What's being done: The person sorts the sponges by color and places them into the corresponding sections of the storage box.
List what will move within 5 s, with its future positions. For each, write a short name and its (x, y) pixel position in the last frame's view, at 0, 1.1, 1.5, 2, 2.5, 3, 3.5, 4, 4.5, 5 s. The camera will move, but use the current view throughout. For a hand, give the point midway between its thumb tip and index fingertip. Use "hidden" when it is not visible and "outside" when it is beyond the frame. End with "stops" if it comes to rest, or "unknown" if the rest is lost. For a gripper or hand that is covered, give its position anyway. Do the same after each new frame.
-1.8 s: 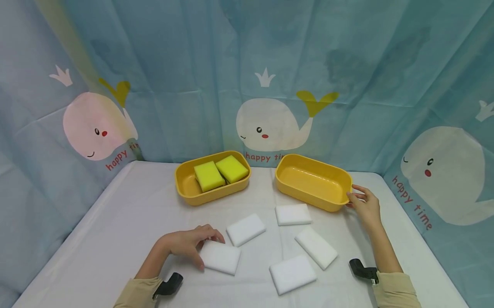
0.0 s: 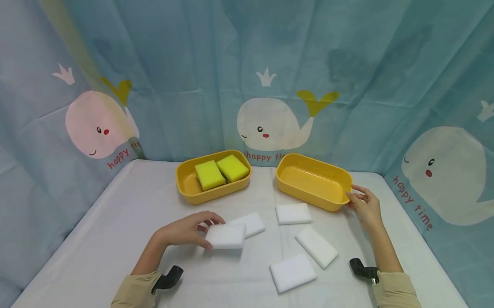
white rectangular sponge: (225, 236) (241, 220) (247, 216) (255, 211) (262, 205) (266, 201) (272, 195) (276, 192) (281, 190) (284, 187)
left hand: (213, 238) (229, 223) (235, 219) (244, 215) (251, 210) (256, 206) (262, 201) (267, 197) (271, 195) (275, 192)

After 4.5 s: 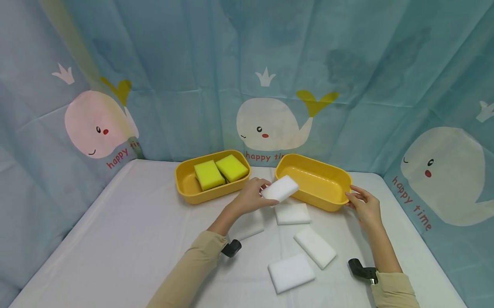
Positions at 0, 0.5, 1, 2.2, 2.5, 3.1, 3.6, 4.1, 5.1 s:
white rectangular sponge: (280, 190) (284, 187) (288, 182) (292, 171) (294, 168) (296, 167) (295, 178) stops
left hand: (270, 195) (274, 192) (278, 187) (285, 176) (288, 175) (290, 175) (292, 177) (290, 169) (282, 175)

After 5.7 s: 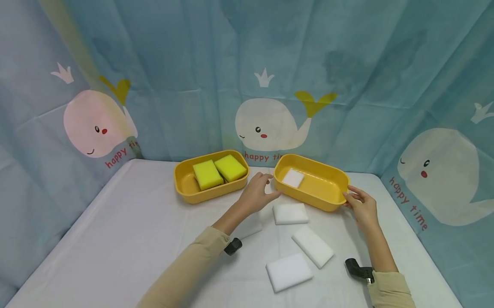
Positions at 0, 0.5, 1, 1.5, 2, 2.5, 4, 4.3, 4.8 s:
left hand: (273, 185) (263, 192) (255, 201) (247, 209) (245, 215) (245, 218) (244, 224) (245, 223) (250, 219)

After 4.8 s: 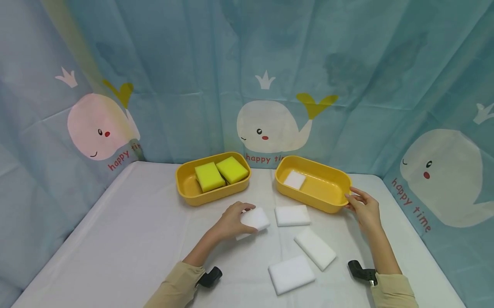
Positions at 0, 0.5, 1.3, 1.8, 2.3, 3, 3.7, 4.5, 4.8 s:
white rectangular sponge: (252, 222) (260, 213) (277, 203) (288, 197) (296, 189) (307, 183) (314, 177) (321, 176) (316, 189)
left hand: (251, 221) (259, 212) (275, 203) (286, 196) (293, 188) (305, 182) (312, 181) (321, 182) (322, 182)

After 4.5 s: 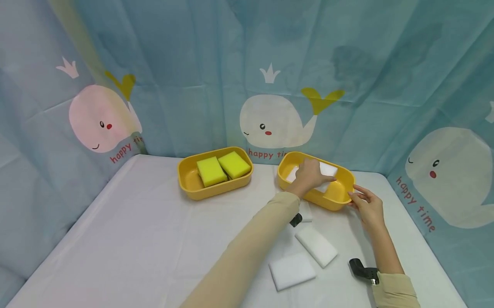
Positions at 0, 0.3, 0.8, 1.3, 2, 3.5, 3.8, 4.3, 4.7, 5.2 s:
white rectangular sponge: (325, 174) (319, 186) stops
left hand: (324, 179) (325, 179) (322, 177) (316, 171) (305, 178) (291, 236) (289, 243) (294, 266) (295, 272) (294, 270)

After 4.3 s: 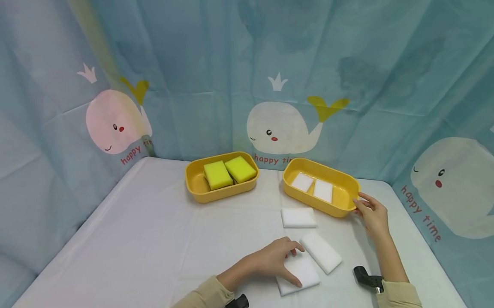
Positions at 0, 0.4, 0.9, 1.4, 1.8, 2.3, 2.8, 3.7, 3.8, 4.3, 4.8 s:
white rectangular sponge: (298, 275) (298, 274) (299, 272) (298, 265) (297, 258) (297, 253) (297, 245) (304, 220) (305, 218) (307, 205) (309, 188)
left hand: (299, 270) (300, 276) (299, 274) (295, 268) (294, 259) (293, 256) (293, 246) (301, 222) (301, 220) (303, 205) (303, 189)

